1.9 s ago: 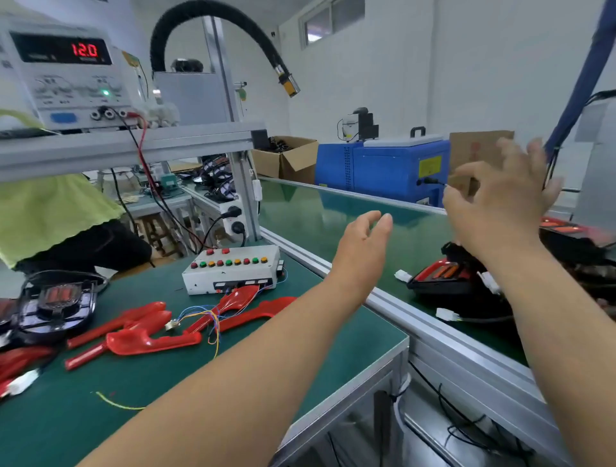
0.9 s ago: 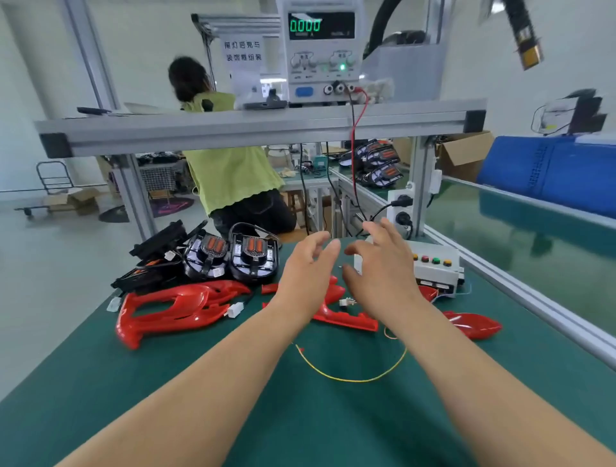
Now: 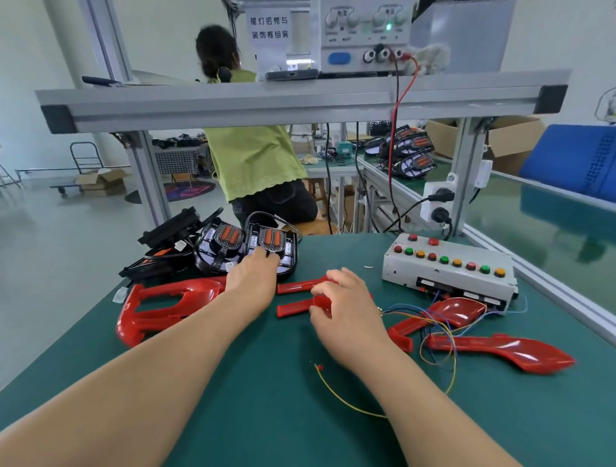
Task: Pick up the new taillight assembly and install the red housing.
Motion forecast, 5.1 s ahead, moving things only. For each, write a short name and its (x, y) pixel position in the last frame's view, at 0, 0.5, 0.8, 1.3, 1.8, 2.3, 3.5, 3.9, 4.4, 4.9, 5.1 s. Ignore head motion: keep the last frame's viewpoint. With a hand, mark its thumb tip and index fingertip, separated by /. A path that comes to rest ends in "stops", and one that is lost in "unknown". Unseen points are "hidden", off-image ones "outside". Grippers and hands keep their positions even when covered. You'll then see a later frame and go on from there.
black taillight assembly with orange strips: (271, 246) (273, 246) (296, 264) (339, 261) (304, 310) (304, 374) (282, 382) (298, 349) (344, 261) (347, 267) (347, 271)
curved red housing piece: (393, 340) (393, 340) (393, 340) (393, 340) (393, 340) (393, 340) (393, 340) (393, 340) (393, 340) (393, 340) (361, 337)
left hand: (262, 274)/(269, 265) (279, 266)/(273, 256) (315, 280)/(312, 271) (230, 265)/(245, 277) (279, 255)/(309, 277) (237, 247)/(253, 246) (212, 229)/(228, 233) (211, 249)/(224, 257) (227, 254)/(250, 266) (340, 330)/(360, 309) (338, 334)/(357, 321)
right hand: (311, 301)/(309, 284) (308, 302)/(306, 288) (317, 257)/(296, 281) (387, 247)/(357, 249) (346, 269)/(311, 281) (327, 302)/(305, 319) (308, 306)/(293, 308) (319, 290)/(311, 297) (375, 253)/(352, 268) (374, 260)/(359, 272) (372, 261)/(353, 272)

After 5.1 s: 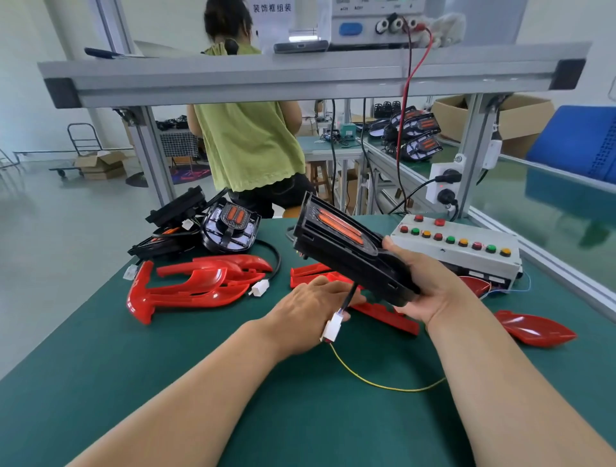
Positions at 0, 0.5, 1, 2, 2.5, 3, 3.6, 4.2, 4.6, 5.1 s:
black taillight assembly with orange strips: (354, 249) (348, 269) (348, 292) (346, 297) (335, 290) (335, 294) (335, 295) (337, 297) stops
curved red housing piece: (371, 309) (287, 314) (267, 320) (298, 256) (349, 297) (355, 305) (353, 307) (347, 316) (355, 317) (366, 320)
left hand: (345, 309)/(364, 297) (301, 303)/(277, 304) (277, 313)/(279, 315) (301, 283)/(297, 251) (317, 313)/(333, 292) (323, 316)/(340, 299) (325, 317)/(341, 300) (333, 323)/(347, 308) (331, 325)/(345, 310) (339, 331)/(351, 319)
right hand: (380, 239)/(362, 249) (374, 248)/(359, 261) (372, 253)/(358, 263) (386, 260)/(364, 270) (381, 246)/(355, 263) (381, 256)/(357, 266) (379, 254)/(354, 266) (361, 291)/(346, 275) (366, 293)/(345, 275) (360, 293)/(350, 278)

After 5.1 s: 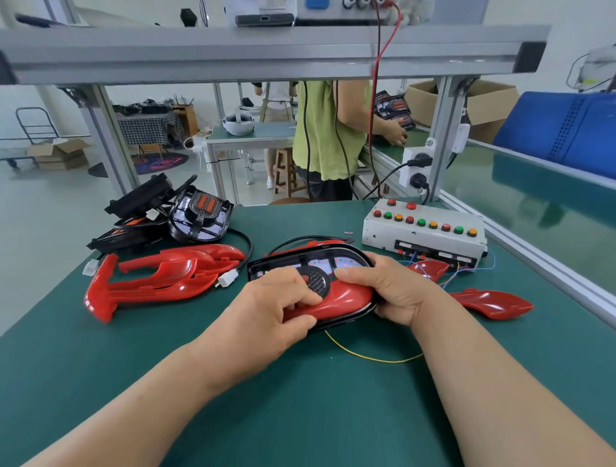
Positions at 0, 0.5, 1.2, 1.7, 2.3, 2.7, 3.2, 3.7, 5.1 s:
black taillight assembly with orange strips: (312, 287) (310, 291) (312, 279) (311, 278) (311, 294) (306, 307) (306, 306) (304, 307) (300, 311)
curved red housing piece: (325, 304) (322, 310) (317, 301) (316, 300) (317, 315) (313, 327) (314, 326) (312, 328) (310, 330)
curved red housing piece: (173, 271) (173, 271) (173, 271) (173, 271) (173, 271) (173, 271) (169, 283) (200, 232) (305, 266)
curved red housing piece: (99, 290) (99, 290) (99, 290) (99, 290) (99, 290) (97, 269) (63, 316) (69, 311) (69, 311)
left hand: (313, 317)/(324, 304) (311, 310)/(310, 287) (276, 309)/(286, 319) (277, 308)/(278, 314) (199, 268)/(192, 276) (155, 268)/(159, 268) (168, 280)/(169, 275) (213, 238)/(210, 234) (274, 281)/(285, 264)
right hand: (333, 278)/(323, 263) (337, 290)/(320, 264) (338, 280)/(324, 255) (331, 283)/(323, 254) (338, 256)/(319, 255) (331, 263)/(311, 262) (330, 265)/(311, 265) (329, 264)/(310, 268) (320, 263)/(308, 265)

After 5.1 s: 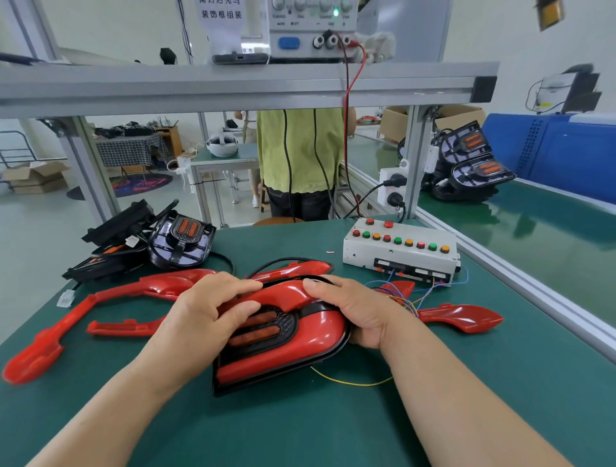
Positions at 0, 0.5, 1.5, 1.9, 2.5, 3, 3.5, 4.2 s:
left hand: (254, 305)/(265, 288) (255, 296)/(266, 278) (259, 294)/(276, 275) (263, 291)/(275, 282) (262, 293)/(276, 279) (263, 293)/(278, 282) (260, 295)/(275, 285) (230, 284)/(229, 278)
right hand: (299, 285)/(288, 287) (308, 267)/(288, 298) (312, 264)/(296, 283) (316, 259)/(294, 284) (312, 260)/(291, 283) (294, 288)/(285, 281) (321, 252)/(290, 276) (294, 293)/(288, 284)

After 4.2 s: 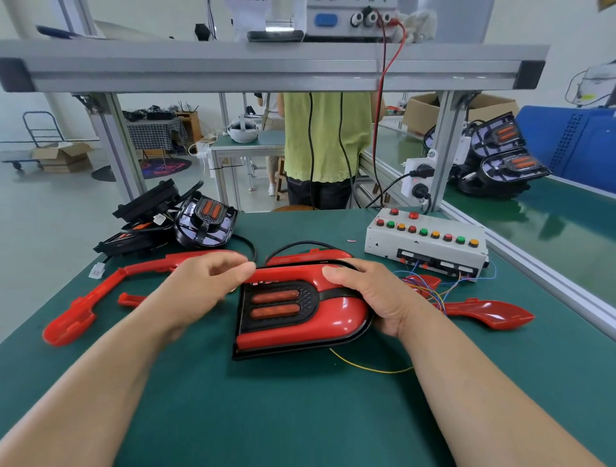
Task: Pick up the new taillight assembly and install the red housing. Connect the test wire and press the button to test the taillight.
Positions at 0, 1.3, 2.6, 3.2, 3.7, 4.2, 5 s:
black taillight assembly with orange strips: (301, 308) (300, 310) (291, 325) (290, 331) (247, 280) (239, 272) (313, 331)
curved red housing piece: (307, 330) (305, 332) (295, 352) (293, 362) (253, 294) (245, 280) (318, 357)
curved red housing piece: (300, 274) (303, 276) (301, 295) (299, 299) (251, 246) (242, 241) (319, 300)
left hand: (256, 265)/(254, 259) (253, 264)/(269, 278) (247, 270)/(260, 286) (244, 279)/(255, 285) (205, 253)/(231, 260) (198, 254)/(217, 258) (266, 284)/(276, 296)
right hand: (319, 277)/(312, 269) (332, 248)/(312, 270) (378, 238)/(363, 256) (361, 287)/(356, 280) (402, 237)/(396, 237) (337, 326)/(319, 320) (338, 258)/(338, 258)

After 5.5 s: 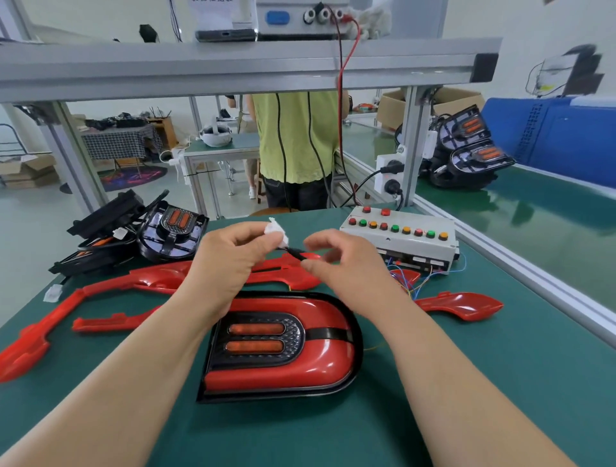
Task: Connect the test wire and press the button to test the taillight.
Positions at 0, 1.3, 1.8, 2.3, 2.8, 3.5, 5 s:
multicolored test wires with white connector: (400, 274) (351, 248) (332, 254) (322, 257) (319, 261) (331, 270) (337, 264)
left hand: (280, 232)/(284, 234) (282, 236)/(293, 243) (283, 239)/(284, 254) (285, 244)/(281, 259) (288, 244)/(289, 259) (280, 253)/(279, 270) (267, 247)/(271, 276)
right hand: (303, 262)/(301, 248) (324, 243)/(321, 237) (317, 260)/(311, 249) (300, 261)/(300, 252) (300, 266)/(299, 234) (326, 241)/(343, 249) (361, 241)/(381, 215)

